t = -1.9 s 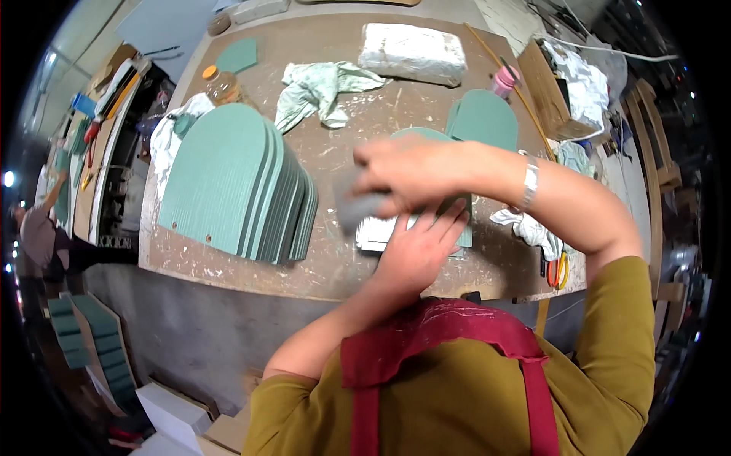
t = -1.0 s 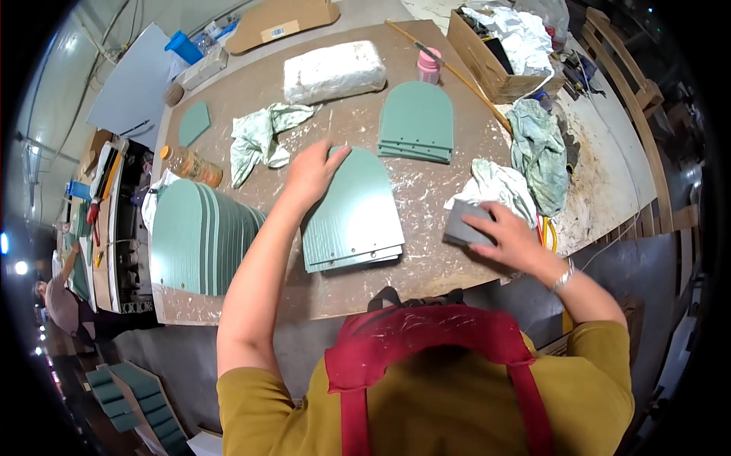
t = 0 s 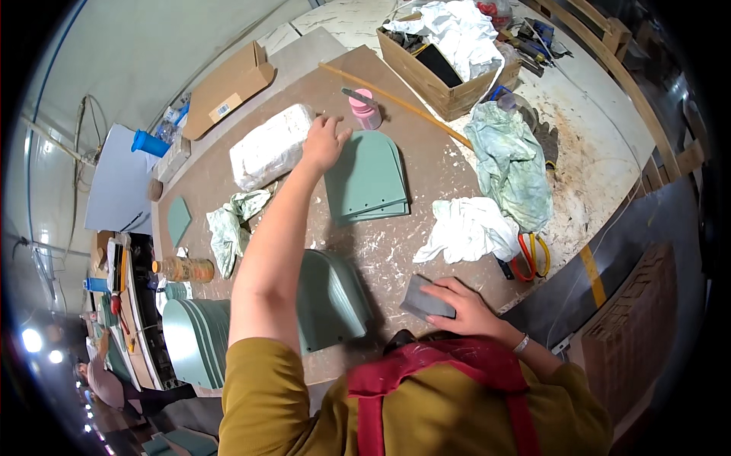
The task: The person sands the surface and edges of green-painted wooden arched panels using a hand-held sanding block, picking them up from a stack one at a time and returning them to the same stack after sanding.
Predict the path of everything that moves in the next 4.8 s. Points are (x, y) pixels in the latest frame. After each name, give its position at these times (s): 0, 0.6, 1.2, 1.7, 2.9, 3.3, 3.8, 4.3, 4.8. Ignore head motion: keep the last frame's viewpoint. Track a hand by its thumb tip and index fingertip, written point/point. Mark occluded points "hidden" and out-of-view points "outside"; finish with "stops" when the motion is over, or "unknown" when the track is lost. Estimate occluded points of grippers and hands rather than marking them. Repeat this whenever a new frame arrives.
gray sanding block: (428, 300) (350, 293) (365, 309) (374, 272) (277, 237) (266, 281) (267, 300) (290, 343) (305, 211)
green arched wooden panel: (327, 300) (323, 299) (322, 298) (317, 295) (333, 285) (328, 286) (334, 284) stops
left hand: (347, 130)/(338, 119) (309, 248)/(303, 239) (308, 246)/(306, 240) (360, 333)/(347, 297) (372, 329)/(369, 302) (358, 332)/(366, 306) (362, 329)/(370, 303) (361, 330)/(363, 306) (359, 332)/(364, 308)
right hand: (430, 322)/(424, 288) (363, 316)/(338, 287) (375, 329)/(349, 301) (378, 290)/(370, 247) (281, 252)/(285, 234) (280, 291)/(270, 276) (287, 312)/(277, 300) (307, 346)/(296, 335) (311, 224)/(307, 201)

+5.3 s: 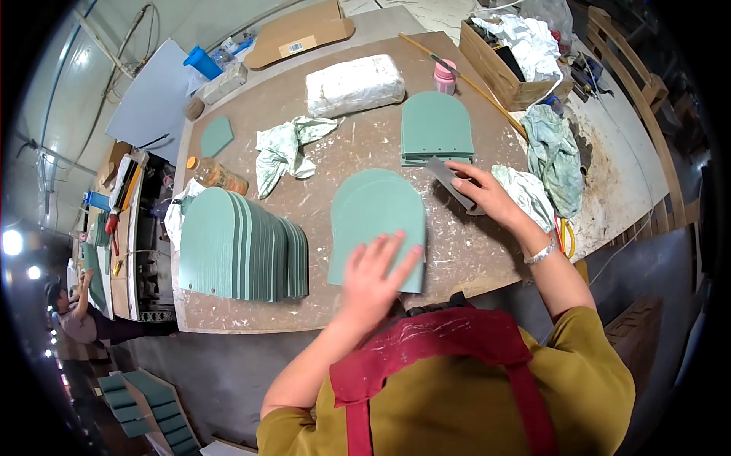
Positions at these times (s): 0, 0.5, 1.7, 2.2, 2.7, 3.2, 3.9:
gray sanding block: (451, 184) (434, 189) (437, 229) (413, 173) (415, 172) (400, 179) (350, 165)
green arched wooden panel: (377, 237) (379, 214) (379, 227) (379, 227) (377, 226) (374, 221) (387, 221)
left hand: (387, 273)/(414, 247) (327, 245)/(314, 233) (375, 187)/(369, 164) (374, 182)/(369, 160) (374, 182)/(369, 162) (414, 270)/(413, 225) (427, 261)/(425, 225)
right hand: (453, 181)/(447, 166) (440, 187)/(430, 175) (432, 259)/(429, 217) (411, 198)/(410, 160) (416, 194)/(414, 161) (403, 195)/(403, 163) (357, 175)/(365, 160)

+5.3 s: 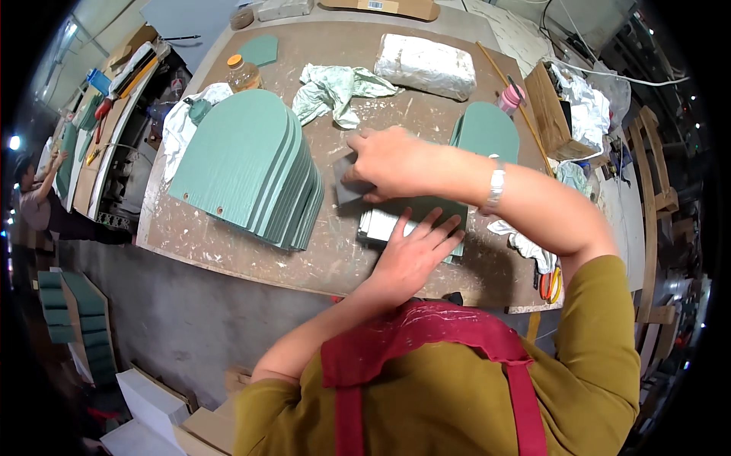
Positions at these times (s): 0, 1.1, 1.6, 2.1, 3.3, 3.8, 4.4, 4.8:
gray sanding block: (352, 179) (492, 147) (485, 206) (484, 251) (480, 261) (499, 237) (454, 233) (473, 176)
green arched wooden panel: (416, 205) (416, 198) (377, 184) (392, 89) (464, 135) (488, 135) stops
left hand: (429, 256)/(457, 232) (418, 216)/(414, 177) (369, 127)/(355, 131) (395, 59)/(407, 65) (467, 84)/(457, 91) (425, 160)/(426, 131) (429, 164)/(416, 145) (429, 161)/(418, 141)
right hand: (366, 196)/(359, 179) (493, 152)/(494, 132) (485, 219)/(487, 190) (483, 271)/(483, 238) (480, 264)/(489, 242) (487, 252)/(501, 217) (440, 250)/(448, 211) (465, 186)/(477, 158)

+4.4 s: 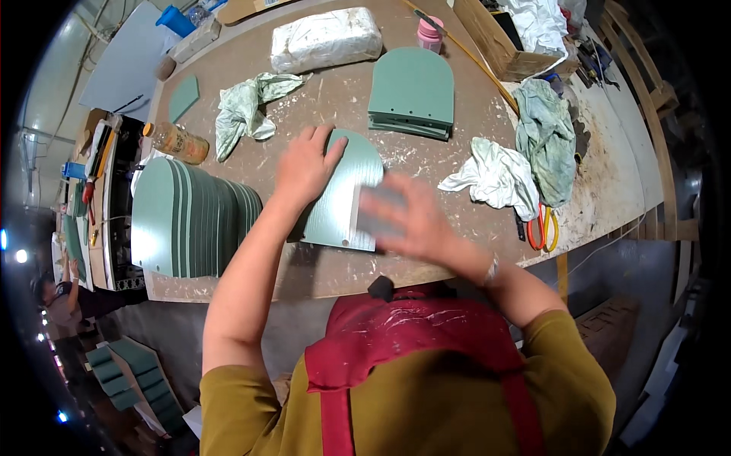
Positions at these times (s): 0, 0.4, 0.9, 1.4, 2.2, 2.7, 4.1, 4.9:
gray sanding block: (383, 212) (394, 138) (344, 114) (323, 132) (275, 164) (281, 206) (365, 236) (391, 158)
left hand: (343, 144)/(330, 128) (342, 141)/(330, 124) (378, 261)/(385, 215) (389, 254)/(383, 207) (395, 249)/(388, 204) (400, 249)/(392, 202) (342, 149)/(328, 123) (337, 145)/(322, 124)
right hand: (376, 233)/(364, 192) (386, 154)/(394, 117) (342, 124)/(351, 104) (316, 134)/(327, 116) (281, 176)/(272, 157) (285, 218)/(282, 199) (367, 264)/(346, 230) (388, 184)/(391, 148)

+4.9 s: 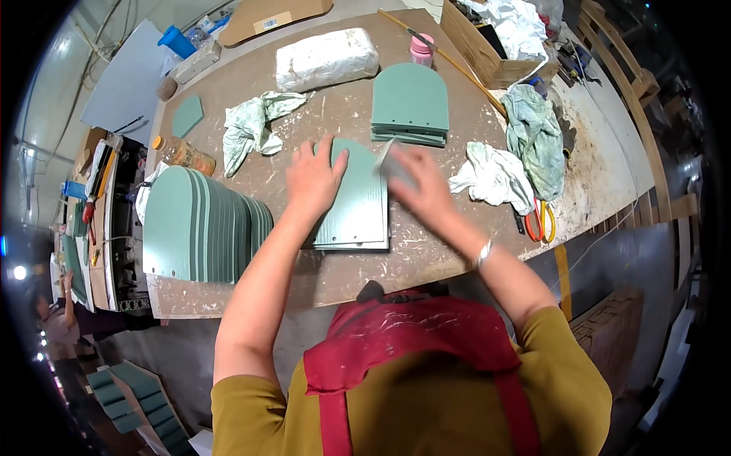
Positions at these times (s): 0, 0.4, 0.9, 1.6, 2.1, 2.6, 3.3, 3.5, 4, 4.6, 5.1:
gray sanding block: (395, 165) (386, 185) (341, 117) (286, 196) (278, 189) (294, 172) (451, 165) (466, 172) (438, 215) (379, 190) (367, 141)
green arched wooden panel: (348, 195) (339, 200) (355, 193) (352, 198) (358, 193) (351, 194) (319, 187) (353, 102) (392, 91) stops
green arched wooden panel: hidden hidden hidden hidden hidden hidden (381, 171) (381, 171) (381, 171) (354, 182) (377, 184)
left hand: (344, 156)/(328, 137) (381, 260)/(372, 212) (392, 248)/(386, 209) (389, 244)/(380, 207) (399, 243)/(393, 205) (392, 242)/(386, 209) (279, 187)/(275, 204) (307, 93)/(306, 109) (342, 144)/(332, 122) (344, 155)/(334, 148) (341, 153)/(332, 146)
right hand: (394, 189)/(395, 156) (381, 201)/(383, 165) (336, 124)/(343, 113) (298, 204)/(285, 186) (290, 210)/(288, 198) (303, 185)/(300, 166) (446, 166)/(441, 141) (462, 176)/(456, 150) (431, 238)/(432, 197) (374, 216)/(367, 176) (360, 152)/(366, 128)

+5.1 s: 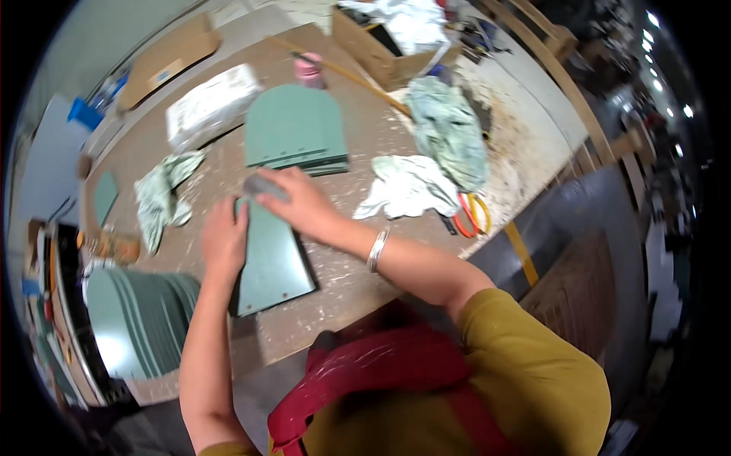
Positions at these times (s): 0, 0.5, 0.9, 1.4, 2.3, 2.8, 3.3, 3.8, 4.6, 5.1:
gray sanding block: (266, 189) (305, 178) (238, 185) (209, 247) (235, 315) (228, 215) (226, 220) (226, 209) (310, 220) (306, 210)
green arched wooden panel: (270, 253) (244, 271) (240, 266) (239, 272) (236, 265) (222, 279) (234, 269) (234, 271) (177, 292) (236, 277)
left hand: (245, 207)/(237, 200) (251, 216)/(235, 196) (315, 296)/(304, 257) (322, 290)/(304, 256) (324, 288)/(304, 256) (250, 290)/(225, 280) (234, 312)/(214, 296) (311, 306)/(272, 260) (161, 279)/(162, 260) (288, 293)/(252, 253)
right hand: (261, 203)/(264, 175) (299, 194)/(300, 161) (242, 198)/(242, 173) (214, 256)/(209, 238) (234, 314)/(225, 304) (217, 218)/(210, 195) (220, 228)/(210, 195) (219, 202)/(211, 183) (320, 204)/(308, 204) (304, 198)/(302, 180)

